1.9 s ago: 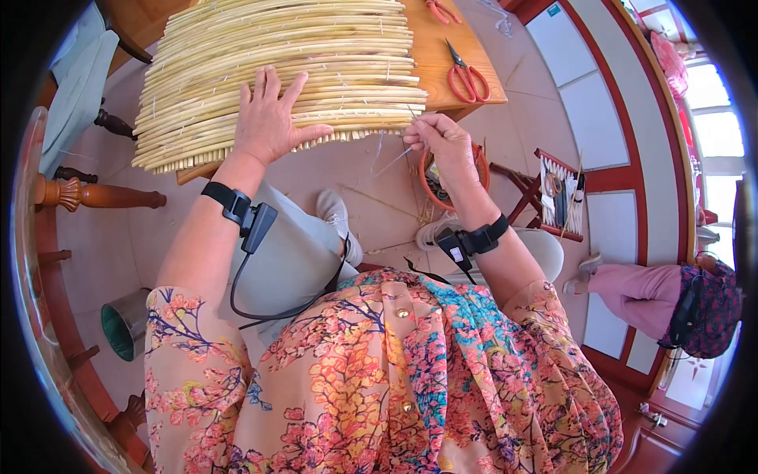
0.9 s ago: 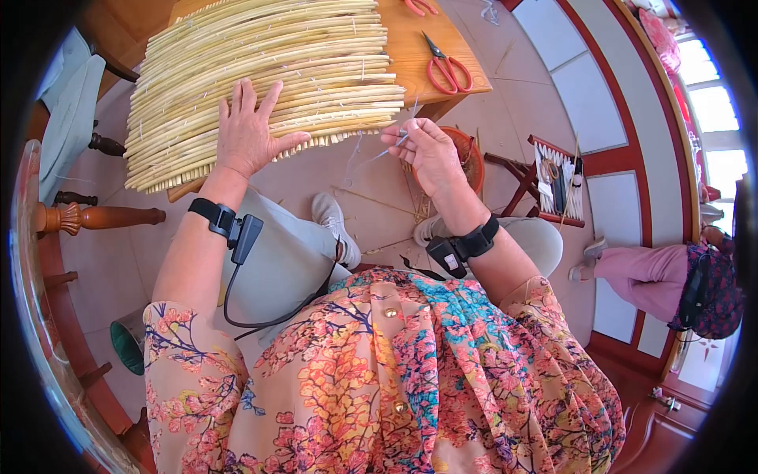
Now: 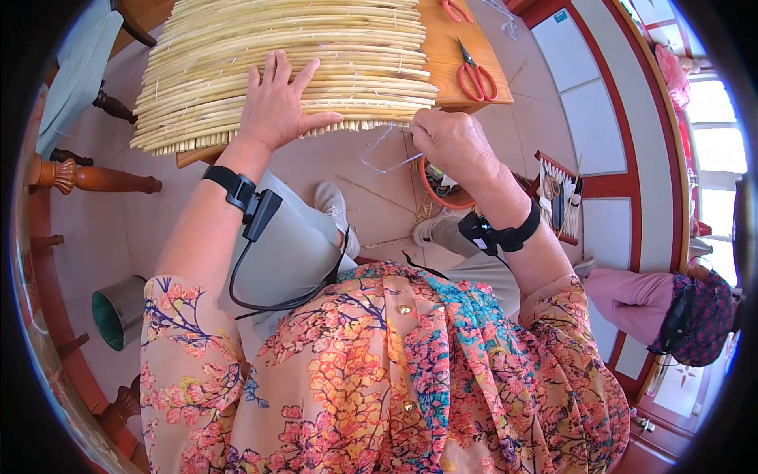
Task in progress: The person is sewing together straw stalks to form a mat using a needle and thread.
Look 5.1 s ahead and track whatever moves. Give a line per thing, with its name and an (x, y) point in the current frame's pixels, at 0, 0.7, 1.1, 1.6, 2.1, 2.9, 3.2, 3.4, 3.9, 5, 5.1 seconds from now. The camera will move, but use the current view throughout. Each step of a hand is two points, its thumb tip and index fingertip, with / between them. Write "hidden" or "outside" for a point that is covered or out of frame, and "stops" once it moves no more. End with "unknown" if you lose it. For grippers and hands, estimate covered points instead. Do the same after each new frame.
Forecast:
straw stalk mat: (284, 62) (279, 66) (278, 64) (277, 65) (275, 65) (272, 69) (269, 70) stops
needle with white thread: (409, 128) (402, 127) (400, 125) (400, 125) (396, 124) (392, 124) stops
right hand: (421, 125)/(425, 128) (413, 122)/(420, 127) (412, 120)/(418, 124) (411, 120)/(417, 123) (410, 125)/(415, 129) (404, 123)/(409, 124) (404, 124)/(406, 124) (400, 120)/(406, 121) (400, 118)/(403, 119) stops

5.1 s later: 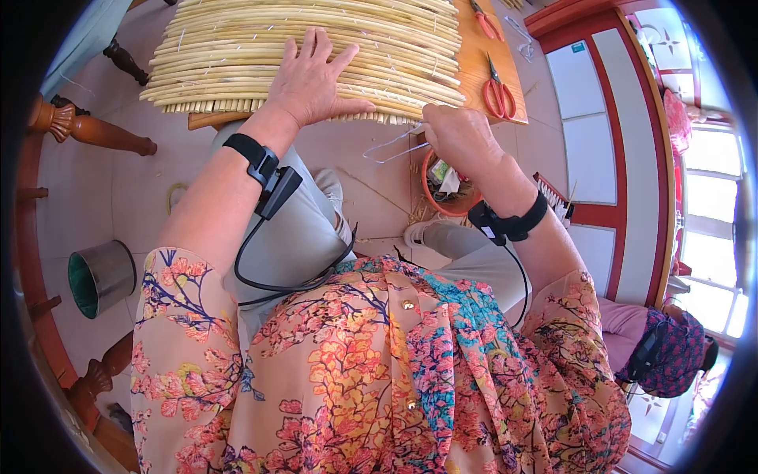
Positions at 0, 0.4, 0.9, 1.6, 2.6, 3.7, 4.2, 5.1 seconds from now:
straw stalk mat: (308, 49) (309, 49) (310, 49) (342, 38) hidden (339, 29) hidden hidden
needle with white thread: (420, 126) (421, 127) (410, 128) (413, 133) (405, 133) (563, 286) (477, 213) (414, 128)
right hand: (433, 122)/(438, 122) (435, 126)/(434, 122) (424, 123)/(421, 115) (475, 144)/(473, 141) (414, 115)/(403, 107) (576, 296)/(575, 296) (533, 162)/(530, 157) (415, 133)/(413, 139)

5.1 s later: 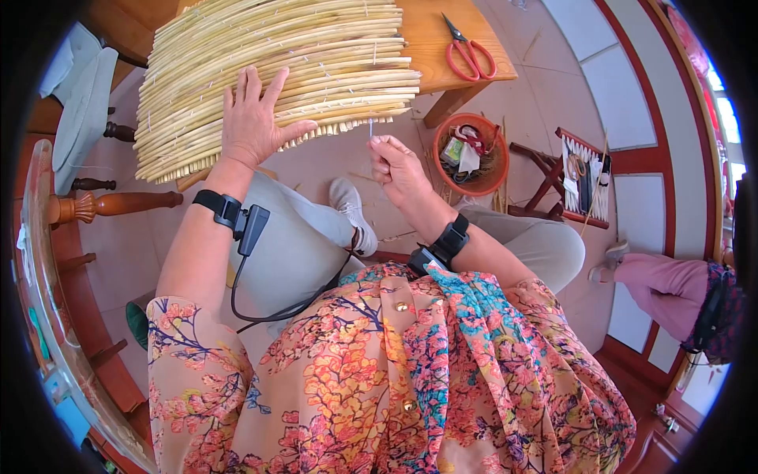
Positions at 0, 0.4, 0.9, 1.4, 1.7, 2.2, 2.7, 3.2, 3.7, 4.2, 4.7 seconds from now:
needle with white thread: (372, 134) (375, 132) (393, 130) (388, 134) (382, 135) (382, 138) (389, 133) (397, 131) (393, 129) (399, 129) (400, 135)
right hand: (377, 137)/(378, 144) (376, 131)/(385, 139) (384, 118)/(382, 118) (379, 124)/(383, 127) (386, 139)/(390, 144) (388, 140)/(392, 145) (400, 131)/(403, 139) (394, 101)/(397, 110) (387, 99)/(391, 107) (396, 96)/(394, 98) (398, 97)/(396, 99)

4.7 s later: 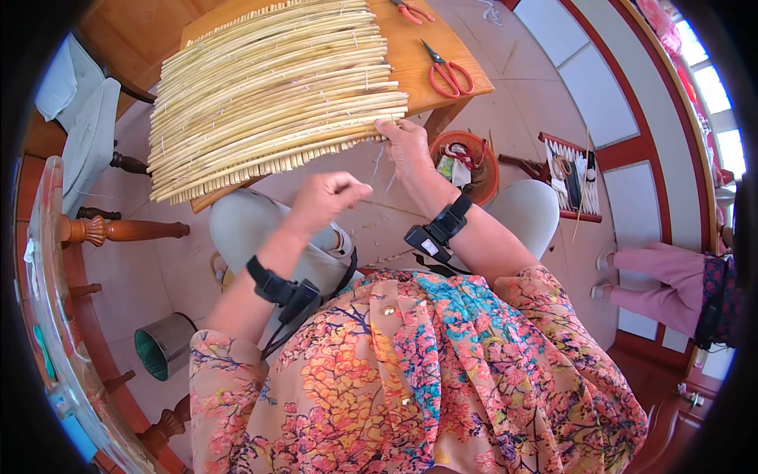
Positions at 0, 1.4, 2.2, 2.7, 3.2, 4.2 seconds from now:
straw stalk mat: (271, 95) (267, 105) stops
needle with white thread: (380, 152) (381, 160) (445, 143) (464, 164) (383, 189) (362, 159)
left hand: (366, 192)/(360, 187) (344, 126)/(349, 133) (342, 127)/(346, 133) stops
right hand: (377, 117)/(376, 119) (382, 133)/(384, 137) (450, 133)/(448, 136) (470, 126)/(461, 125) (381, 172)/(380, 173) (372, 165)/(368, 167)

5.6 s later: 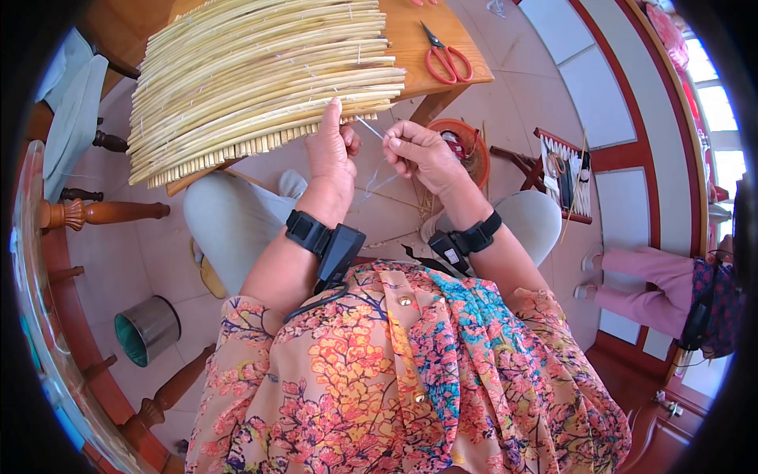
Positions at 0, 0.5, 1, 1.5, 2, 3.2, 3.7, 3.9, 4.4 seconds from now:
straw stalk mat: (261, 81) (262, 80) (266, 78) (269, 70) (274, 67) (264, 82) stops
needle with white thread: (380, 136) (412, 116) (402, 107) (430, 109) (375, 120) (400, 109) stops
left hand: (335, 96)/(339, 105) (336, 97)/(345, 100) (337, 94)/(346, 98) (329, 93)/(340, 97) (330, 93)/(345, 99) (332, 95)/(349, 100) (334, 96)/(354, 103) stops
right hand: (393, 136)/(388, 141) (414, 111)/(411, 109) (408, 106)/(409, 104) (430, 114)/(427, 115) (384, 121)/(377, 124) (424, 110)/(416, 101) (417, 110)/(414, 104) (415, 111)/(413, 106) (415, 100)/(415, 98)

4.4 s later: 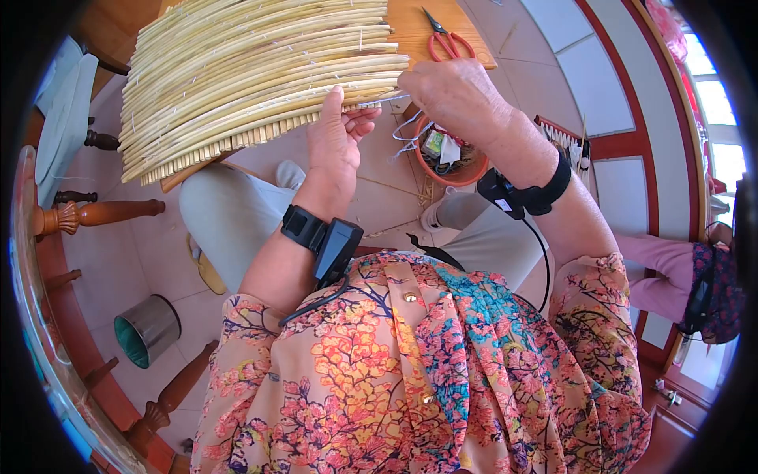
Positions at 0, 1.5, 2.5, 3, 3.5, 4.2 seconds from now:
needle with white thread: (400, 96) (393, 107) stops
right hand: (420, 88)/(420, 86) (414, 107)/(415, 104) (412, 105)/(411, 101) (406, 105)/(407, 101) (401, 106)/(402, 102) (412, 104)/(412, 100)

